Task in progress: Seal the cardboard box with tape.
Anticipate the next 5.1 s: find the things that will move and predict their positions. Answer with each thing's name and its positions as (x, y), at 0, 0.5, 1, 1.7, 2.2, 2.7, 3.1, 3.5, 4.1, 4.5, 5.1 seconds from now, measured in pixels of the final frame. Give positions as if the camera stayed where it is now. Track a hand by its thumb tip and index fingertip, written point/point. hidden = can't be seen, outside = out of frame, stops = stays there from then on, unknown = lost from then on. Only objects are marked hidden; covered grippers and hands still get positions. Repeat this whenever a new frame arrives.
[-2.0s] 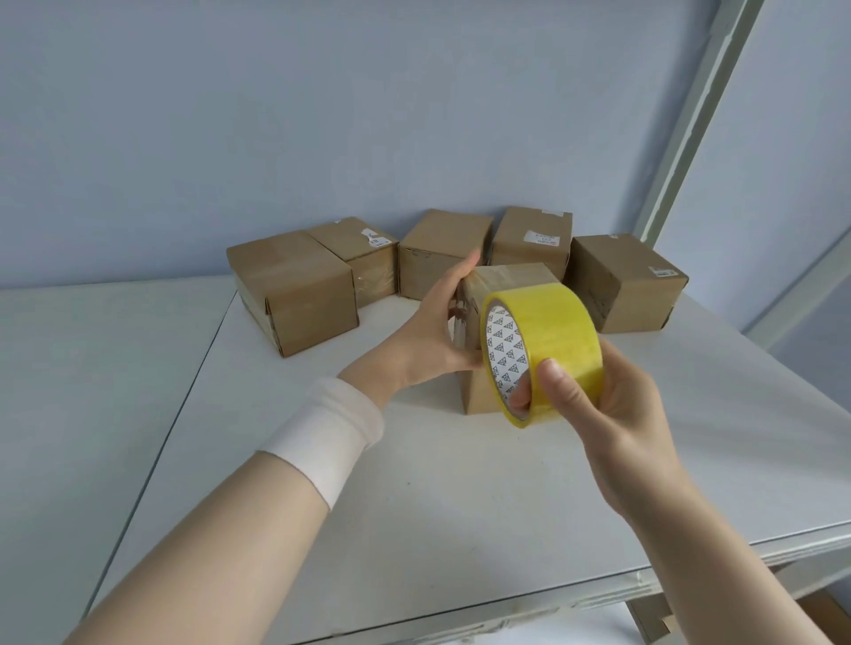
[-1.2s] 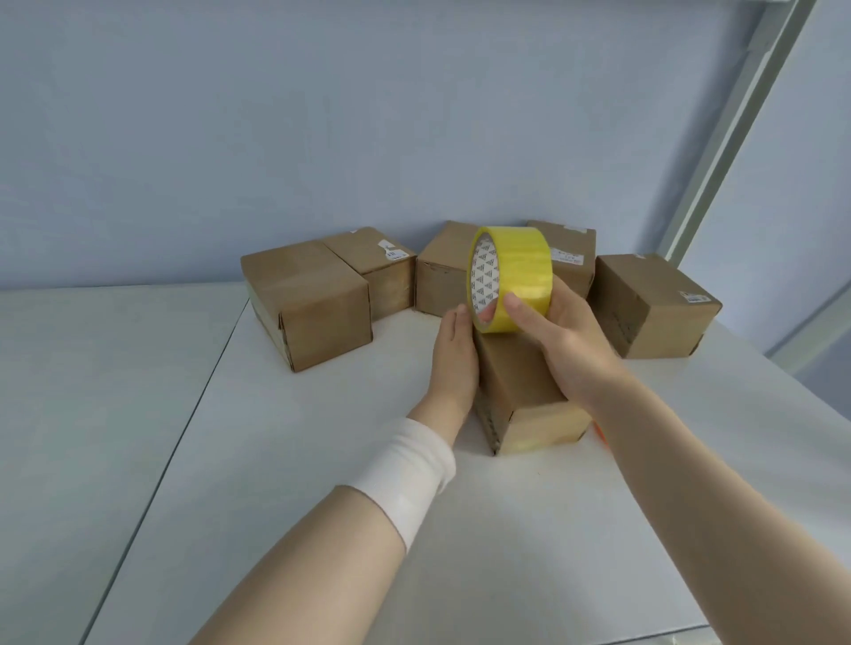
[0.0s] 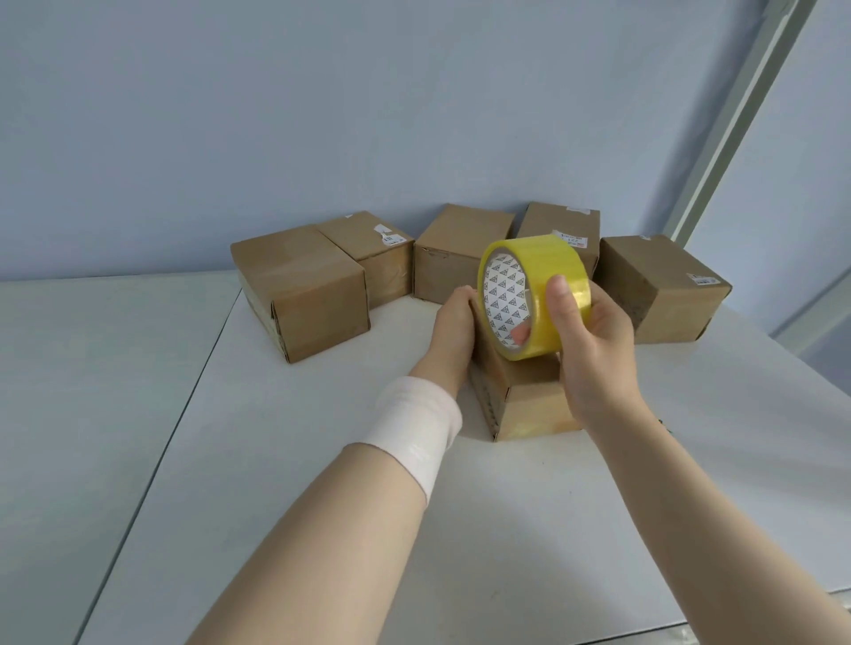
yellow tape roll: (532, 297) (534, 301) (587, 465) (592, 419) (565, 258) (533, 239) (595, 291) (630, 348) (608, 323) (516, 282) (542, 322)
small cardboard box with white label: (524, 379) (521, 381) (533, 358) (526, 353) (556, 373) (536, 362) (538, 373) (528, 359) (571, 407) (534, 399) (527, 400)
left hand: (493, 289)/(494, 299) (506, 289)/(499, 301) (489, 286)/(494, 301) (523, 345)/(537, 312) (559, 330)/(513, 271) (546, 311)/(488, 259) (540, 327)/(486, 271) (541, 332)/(488, 271) (501, 281)/(497, 290) (465, 299)/(492, 316) (458, 305)/(489, 318)
right hand: (545, 272)/(529, 297) (526, 302)/(517, 315) (576, 427)/(573, 453) (608, 334)/(561, 384) (570, 153)/(546, 252) (540, 210)/(519, 258) (642, 231)/(586, 272) (685, 282)/(627, 326) (632, 234)/(592, 320) (501, 282)/(500, 285) (523, 347)/(516, 335)

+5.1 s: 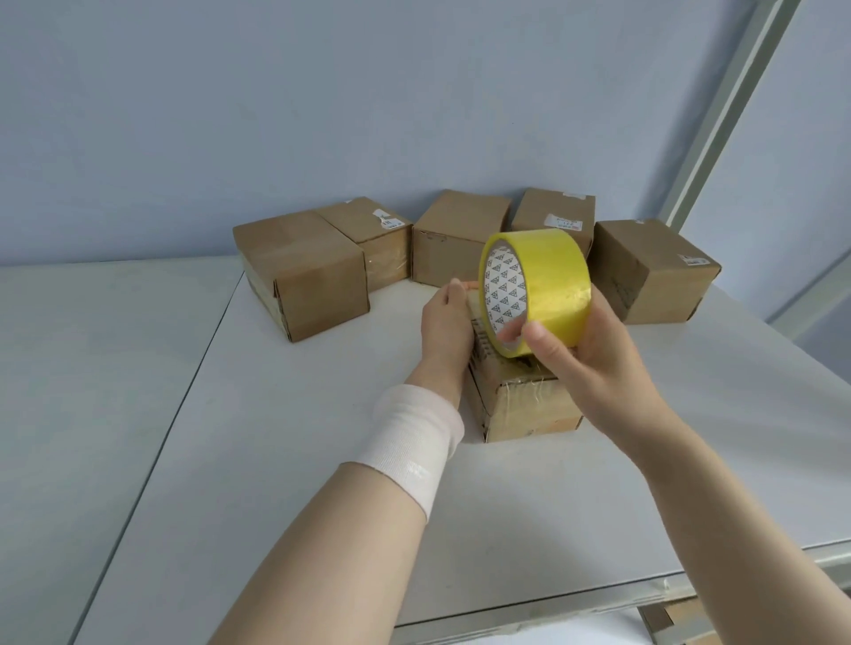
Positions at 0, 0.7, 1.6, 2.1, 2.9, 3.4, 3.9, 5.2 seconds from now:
yellow tape roll: (533, 293) (578, 463) (527, 399) (530, 415) (524, 404) (530, 405) (528, 399) (450, 425)
small cardboard box with white label: (521, 376) (530, 354) (507, 310) stops
orange carrot-shaped cutter: (630, 397) (630, 397) (630, 397) (630, 397) (631, 394) (538, 319) (529, 317) (463, 315)
left hand: (455, 285)/(485, 298) (452, 283)/(491, 288) (522, 308)/(522, 277) (475, 293)/(446, 293) (502, 338)/(503, 347) (502, 335)/(501, 342) (501, 334)/(500, 343) (423, 348)/(431, 355)
right hand: (514, 315)/(509, 307) (591, 471)/(560, 445) (508, 355)/(516, 380) (515, 354)/(511, 383) (609, 388)/(628, 373) (522, 329)/(510, 302) (519, 326)/(504, 307) (438, 308)/(430, 288)

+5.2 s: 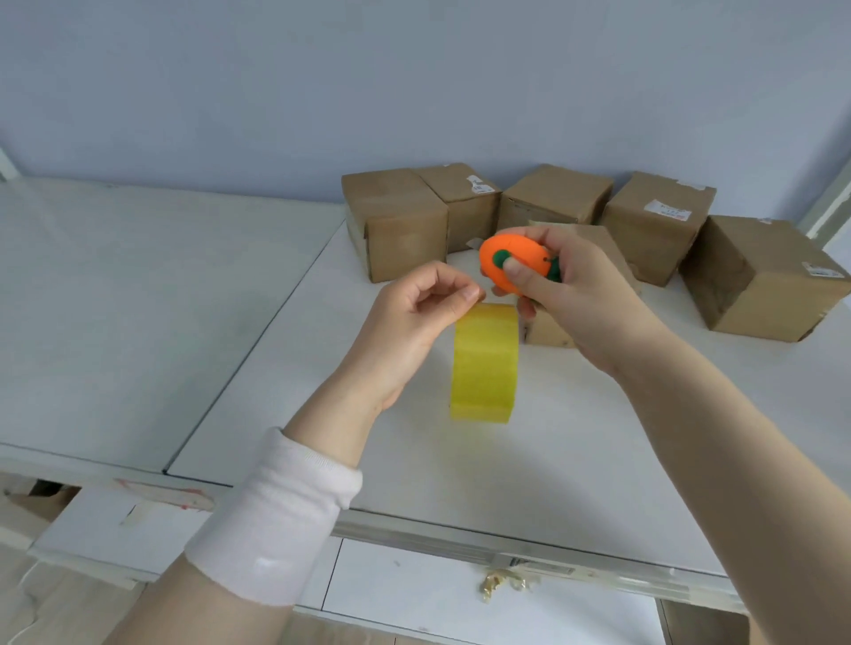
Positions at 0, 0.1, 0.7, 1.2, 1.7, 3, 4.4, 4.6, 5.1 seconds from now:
yellow tape roll: (484, 362) (458, 363) (426, 355) (436, 351) (448, 343) (440, 287) stops
orange carrot-shaped cutter: (516, 262) (483, 269) (459, 272) (460, 269) (465, 276) (469, 286) stops
left hand: (477, 292)/(481, 298) (454, 290)/(460, 295) (457, 311)/(399, 267) (462, 304)/(400, 266) (469, 272)/(438, 272) (649, 316)/(630, 276) (651, 324)/(642, 275) (659, 371)/(642, 256) (535, 276)/(531, 288)
right hand: (498, 259)/(493, 237) (472, 252)/(462, 244) (431, 274)/(433, 248) (432, 268)/(438, 250) (504, 219)/(519, 203) (658, 308)/(642, 267) (656, 334)/(648, 279) (713, 369)/(722, 264) (757, 306)/(671, 318)

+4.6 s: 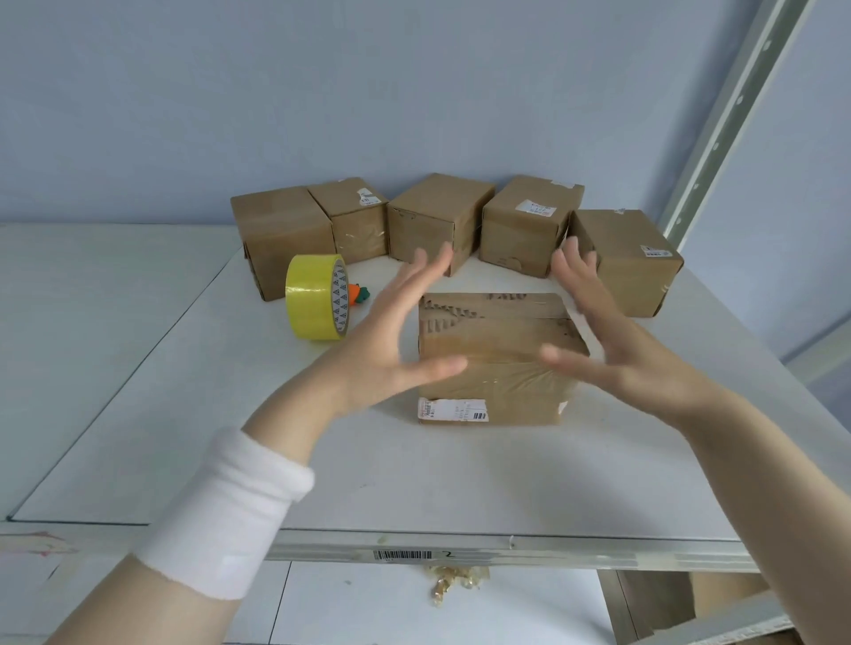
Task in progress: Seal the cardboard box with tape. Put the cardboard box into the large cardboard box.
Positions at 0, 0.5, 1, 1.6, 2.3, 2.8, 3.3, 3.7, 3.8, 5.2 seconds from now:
small cardboard box with white label: (497, 359) (497, 359) (491, 357) (482, 356) (481, 368) (519, 324) outside hidden hidden outside
left hand: (481, 355)/(464, 252) (385, 279)/(403, 291) (408, 290)/(464, 321) (444, 292)/(412, 347) (488, 311)/(481, 265) (474, 279)/(471, 286) (772, 625)/(711, 388) unknown
right hand: (528, 347)/(539, 254) (579, 288)/(528, 306) (571, 285)/(518, 309) (517, 287)/(521, 318) (462, 344)/(479, 269) (529, 398)/(576, 266) unknown

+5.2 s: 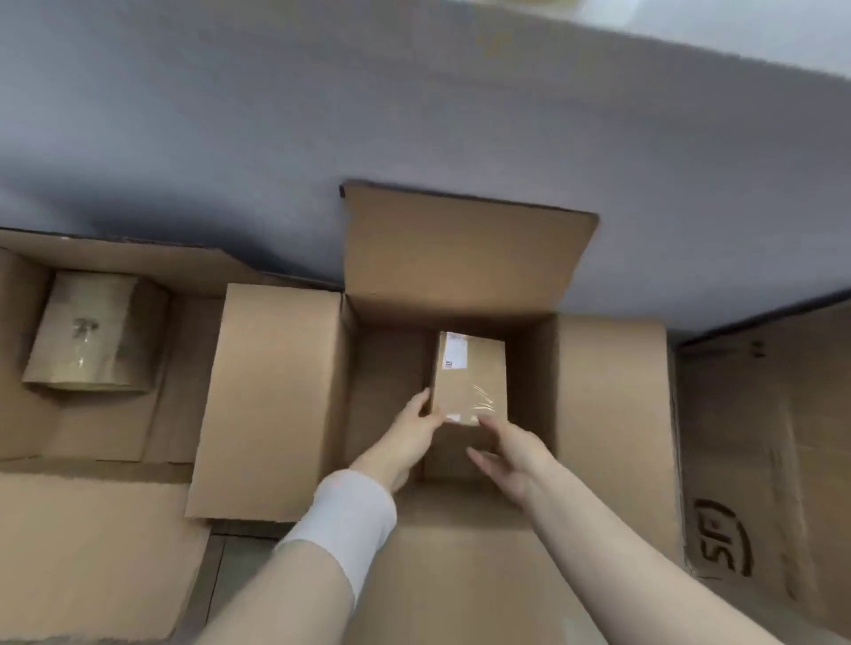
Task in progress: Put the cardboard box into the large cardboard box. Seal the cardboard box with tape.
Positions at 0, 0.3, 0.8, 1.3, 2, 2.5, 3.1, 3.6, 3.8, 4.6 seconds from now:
left hand: (445, 406)/(430, 383) (456, 397)/(436, 376) (452, 381)/(437, 378) unknown
right hand: (475, 418)/(476, 416) (477, 403)/(480, 397) (486, 390)/(479, 409) unknown

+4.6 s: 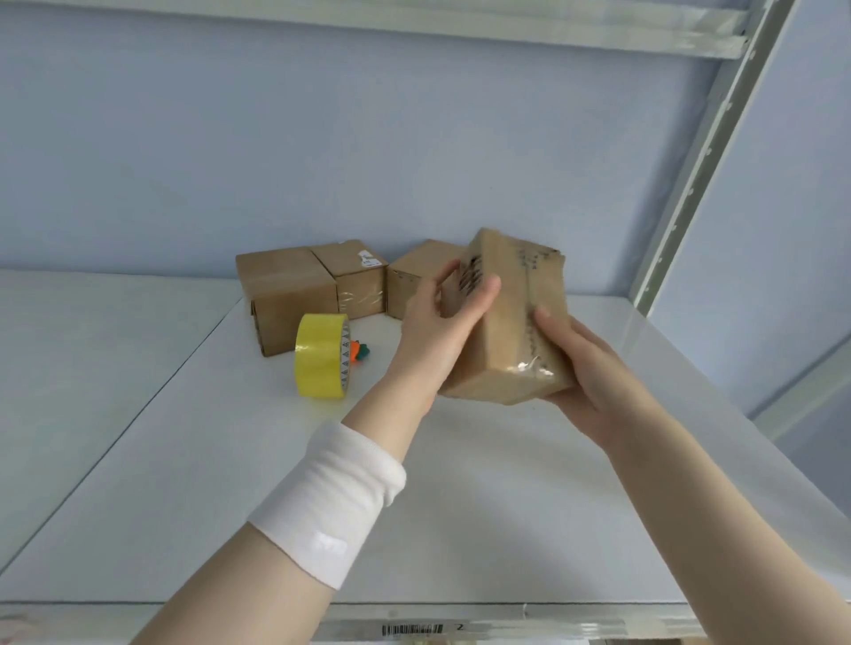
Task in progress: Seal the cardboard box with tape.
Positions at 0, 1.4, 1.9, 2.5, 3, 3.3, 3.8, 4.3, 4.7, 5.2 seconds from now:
yellow tape roll: (323, 355) (323, 355) (325, 404) (320, 393) (412, 327) (467, 315) (474, 330) (500, 341) (494, 319) (491, 322)
orange carrot-shaped cutter: (358, 351) (358, 351) (341, 339) (362, 315) (473, 273) (576, 274) (527, 410) (519, 401) hidden hidden
small cardboard box with black markings: (505, 317) (463, 412) stops
left hand: (501, 277)/(461, 257) (317, 287)/(317, 297) (304, 358)/(263, 320) (327, 324)/(301, 341) (436, 259)/(412, 271) (480, 248)/(461, 262) (473, 257)/(466, 269) (489, 289)/(482, 293) (460, 317)/(469, 313) (475, 329)/(475, 327)
right hand: (535, 309)/(508, 306) (491, 313)/(507, 295) (309, 321)/(332, 301) (319, 301)/(329, 289) (447, 247)/(446, 249) (574, 249)/(572, 244) (524, 378)/(533, 371) (489, 336)/(481, 333) (480, 313)/(482, 322) (483, 293)/(486, 316)

